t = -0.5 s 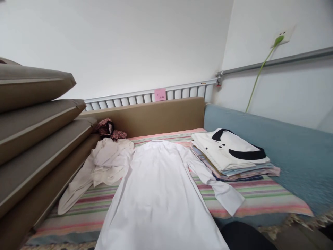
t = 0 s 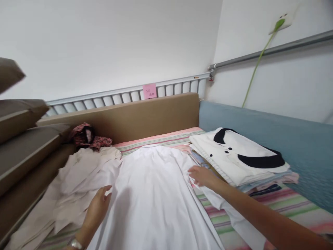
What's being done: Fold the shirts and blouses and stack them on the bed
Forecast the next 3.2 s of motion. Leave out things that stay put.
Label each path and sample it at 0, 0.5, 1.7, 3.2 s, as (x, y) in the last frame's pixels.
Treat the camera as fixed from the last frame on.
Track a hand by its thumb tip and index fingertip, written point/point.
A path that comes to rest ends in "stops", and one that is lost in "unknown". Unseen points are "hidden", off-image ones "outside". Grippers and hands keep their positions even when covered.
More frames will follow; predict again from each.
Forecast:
white long-sleeved shirt: (153, 200) hidden (131, 193) (140, 186)

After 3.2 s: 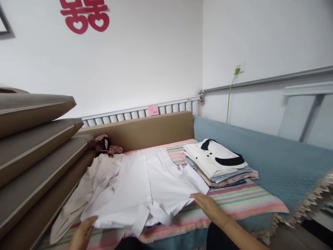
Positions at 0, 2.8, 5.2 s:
white long-sleeved shirt: (146, 186) hidden (150, 194)

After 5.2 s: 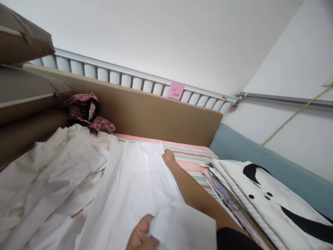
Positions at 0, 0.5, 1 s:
white long-sleeved shirt: (133, 198) (134, 240) outside
right hand: (161, 152)/(163, 152) (208, 211)/(201, 205) outside

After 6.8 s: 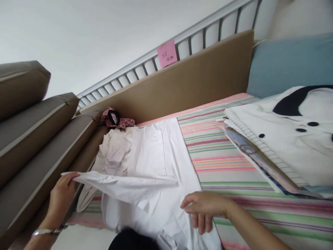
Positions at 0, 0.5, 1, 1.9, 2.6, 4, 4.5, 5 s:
white long-sleeved shirt: (150, 181) (151, 171) (154, 168) (153, 180) (151, 179) (157, 154) (156, 150) (155, 158)
left hand: (75, 179)/(79, 174) (141, 119)/(142, 117) (151, 150)/(149, 154) unknown
right hand: (185, 210)/(182, 209) (185, 168)/(180, 174) (182, 178)/(182, 174) (184, 215)/(178, 215) (191, 208)/(190, 213) (190, 189)/(184, 188) unknown

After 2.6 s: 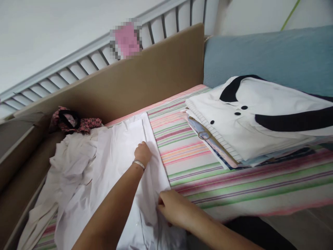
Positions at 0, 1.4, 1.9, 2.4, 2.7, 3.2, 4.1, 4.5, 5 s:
white long-sleeved shirt: (117, 187) (124, 157) (127, 150) (125, 160) (123, 180) (93, 212) (80, 233) (78, 238) (95, 209)
left hand: (147, 150)/(145, 146) (144, 125)/(143, 124) (138, 117)/(138, 118) (149, 118)/(145, 118) (125, 163)/(125, 159) (136, 180)/(133, 170) outside outside (125, 173)/(125, 172)
right hand: (159, 207)/(159, 213) (159, 187)/(154, 187) unknown

